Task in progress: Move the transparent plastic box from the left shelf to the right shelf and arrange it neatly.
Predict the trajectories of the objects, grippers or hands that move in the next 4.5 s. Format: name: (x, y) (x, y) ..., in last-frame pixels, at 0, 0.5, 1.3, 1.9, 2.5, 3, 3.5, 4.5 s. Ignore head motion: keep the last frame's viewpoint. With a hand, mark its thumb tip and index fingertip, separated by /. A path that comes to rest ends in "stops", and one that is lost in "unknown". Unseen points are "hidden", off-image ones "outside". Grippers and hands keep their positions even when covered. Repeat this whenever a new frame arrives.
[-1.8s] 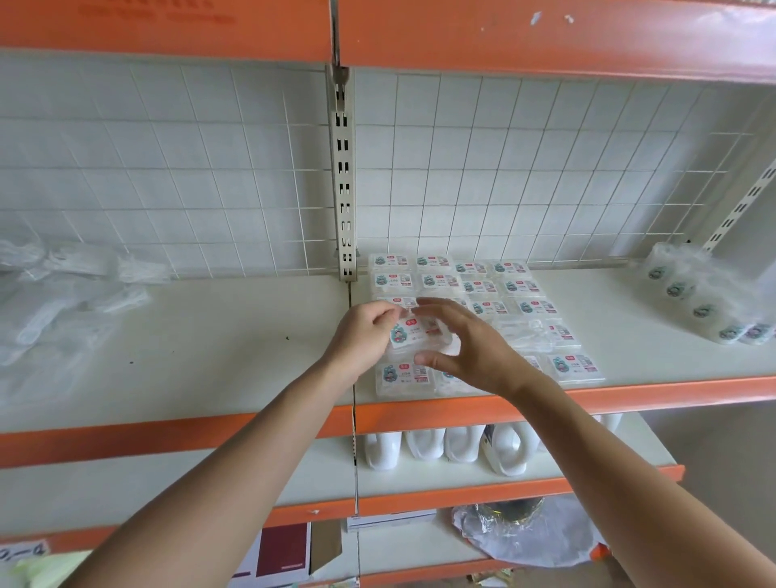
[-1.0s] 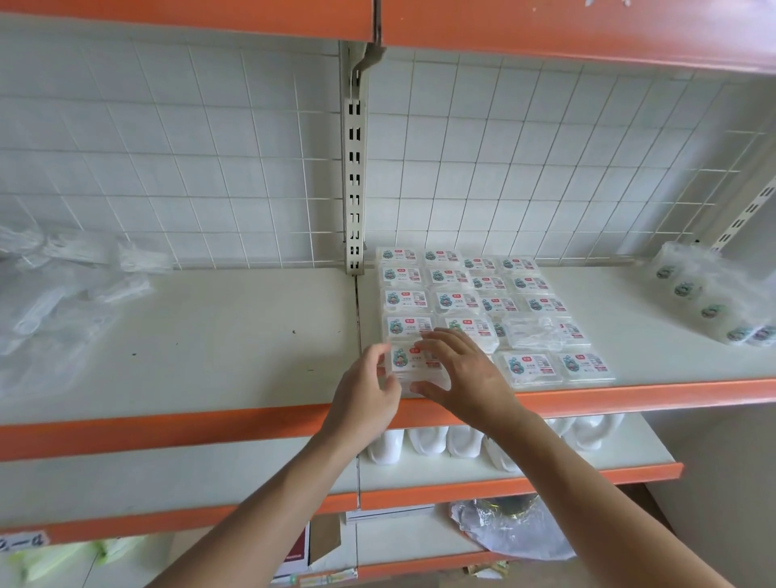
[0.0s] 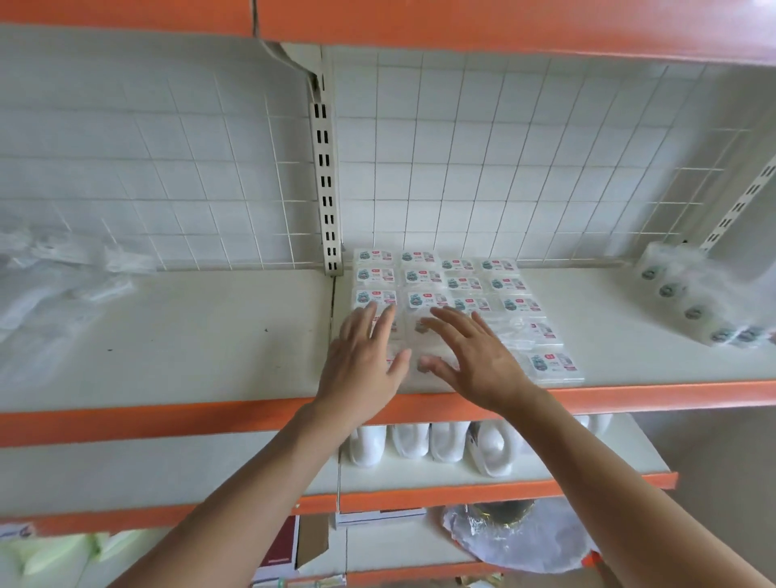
transparent plastic box with label: (514, 331) (488, 326) (443, 316) (449, 318) (435, 321) (436, 356) (436, 358) hidden
left hand: (405, 348)/(389, 305) (496, 348)/(481, 300) (437, 313)/(432, 291) (444, 311)/(427, 314) (434, 314)/(416, 306) (421, 364)/(401, 330) (416, 370)/(404, 333) (388, 348)/(356, 311)
right hand: (422, 355)/(425, 322) (505, 352)/(503, 322) (476, 309)/(471, 297) (467, 299)/(463, 294) (441, 357)/(447, 304) (457, 382)/(442, 345) (448, 383)/(441, 353) (422, 352)/(411, 313)

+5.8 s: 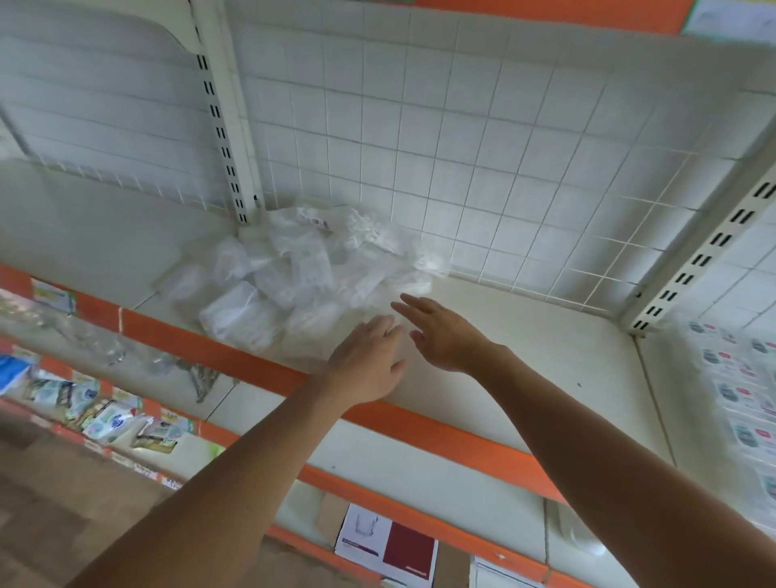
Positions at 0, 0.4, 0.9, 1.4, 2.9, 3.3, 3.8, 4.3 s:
transparent plastic box with label: hidden (402, 345) (470, 341) (684, 368) outside outside outside outside
transparent plastic box with label: hidden (418, 310) (512, 342) (740, 386) outside hidden hidden hidden
left hand: (405, 356)/(401, 326) (413, 356)/(404, 332) (462, 361)/(464, 330) (663, 390)/(665, 354) outside outside outside outside
right hand: (414, 330)/(396, 300) (440, 332)/(433, 320) (515, 360)/(524, 329) (752, 409)/(748, 365) outside outside outside outside

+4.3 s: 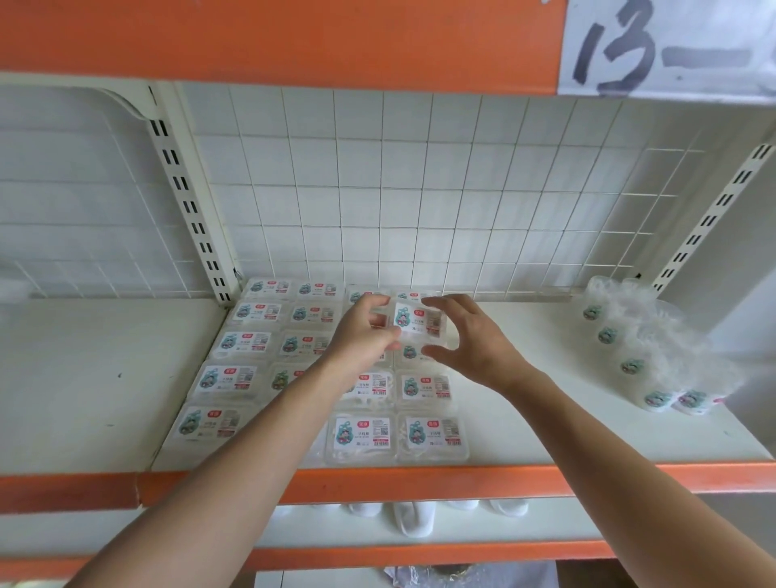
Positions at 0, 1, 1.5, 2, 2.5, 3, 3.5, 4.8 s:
transparent plastic box with label: (416, 320) (368, 290) stops
transparent plastic box with label: hidden hidden hidden (477, 358) (458, 332) (446, 335) (434, 313) (413, 293)
left hand: (397, 328)/(389, 297) (335, 315)/(330, 308) (386, 315)/(381, 287) (449, 363)/(444, 335) (441, 337)/(443, 315) (428, 321)/(425, 307) (402, 301)/(397, 287) (373, 319)/(368, 292)
right hand: (423, 349)/(424, 298) (373, 304)/(374, 286) (402, 318)/(402, 292) (487, 380)/(488, 346) (476, 338)/(476, 324) (469, 323)/(467, 305) (433, 335)/(443, 291) (415, 304)/(420, 285)

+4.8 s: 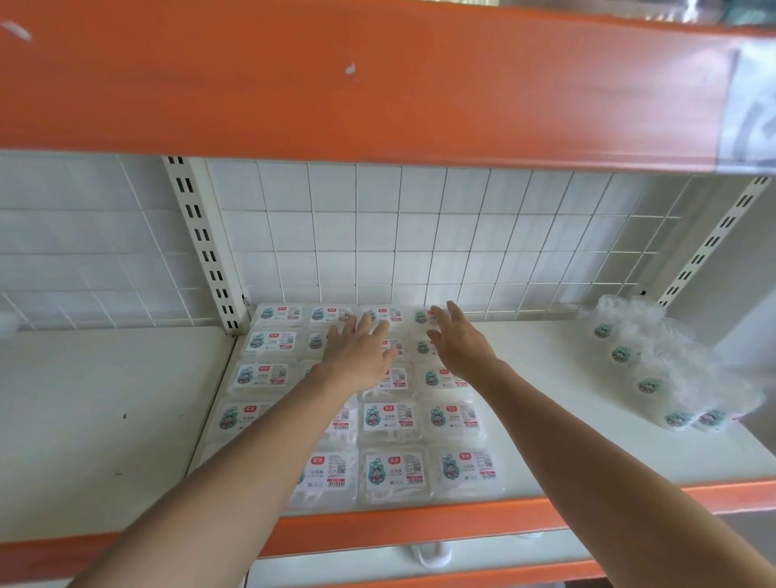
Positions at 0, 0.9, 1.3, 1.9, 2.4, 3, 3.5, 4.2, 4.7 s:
transparent plastic box with label: hidden hidden hidden outside outside outside outside outside (98, 366)
transparent plastic box with label: hidden hidden hidden outside outside outside outside (25, 346) (184, 341)
left hand: (392, 345)/(383, 316) (383, 342)/(372, 316) (378, 339)/(367, 309) (227, 379)/(209, 336) outside outside outside outside (78, 386)/(85, 350)
right hand: (432, 328)/(435, 307) (435, 329)/(437, 308) (411, 339)/(423, 306) (265, 377)/(276, 322) (50, 417)/(65, 355) outside outside outside/(29, 327) (172, 359)/(186, 321)

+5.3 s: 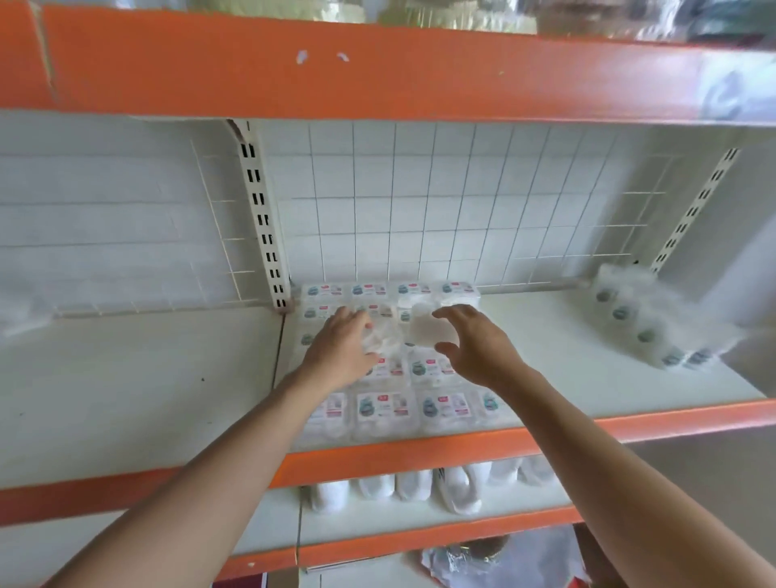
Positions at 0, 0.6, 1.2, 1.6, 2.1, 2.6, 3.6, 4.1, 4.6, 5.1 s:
transparent plastic box with label: (381, 338) hidden hidden hidden hidden hidden (393, 313) (445, 293) (455, 297) (470, 291)
transparent plastic box with label: (429, 327) (421, 313) (431, 303) (433, 303) (422, 306) (418, 309) hidden hidden hidden hidden
left hand: (375, 351)/(372, 323) (401, 318)/(412, 291) (410, 286)/(412, 288) (431, 318)/(423, 277) (410, 315)/(400, 280) (406, 320)/(396, 320) (404, 331)/(384, 291) (454, 315)/(440, 276) (458, 320)/(444, 278) (459, 302)/(447, 286)
right hand: (438, 342)/(435, 309) (428, 318)/(423, 300) (448, 286)/(447, 281) (446, 295)/(445, 279) (431, 319)/(427, 290) (426, 321)/(423, 296) (418, 318)/(408, 296) (461, 314)/(454, 285) (462, 321)/(463, 281) (476, 299)/(479, 278)

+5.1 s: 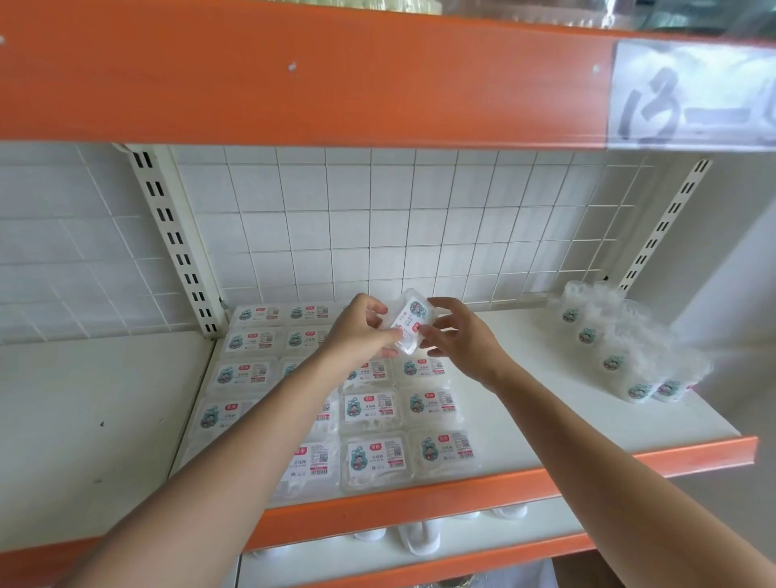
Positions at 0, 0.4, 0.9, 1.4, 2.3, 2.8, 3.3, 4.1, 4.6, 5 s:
transparent plastic box with label: (410, 320) (411, 327) (418, 329) (412, 332) (407, 336) (405, 339) (405, 339) hidden hidden hidden
left hand: (399, 332)/(387, 313) (400, 319)/(394, 304) (369, 338)/(370, 336) (372, 354)/(375, 342) (341, 329)/(339, 306) (253, 355)/(244, 324) (0, 459)/outside outside outside outside
right hand: (420, 328)/(425, 302) (417, 325)/(418, 291) (424, 347)/(410, 317) (411, 346)/(399, 323) (379, 348)/(379, 310) (287, 368)/(299, 326) (69, 447)/(78, 379) outside outside outside

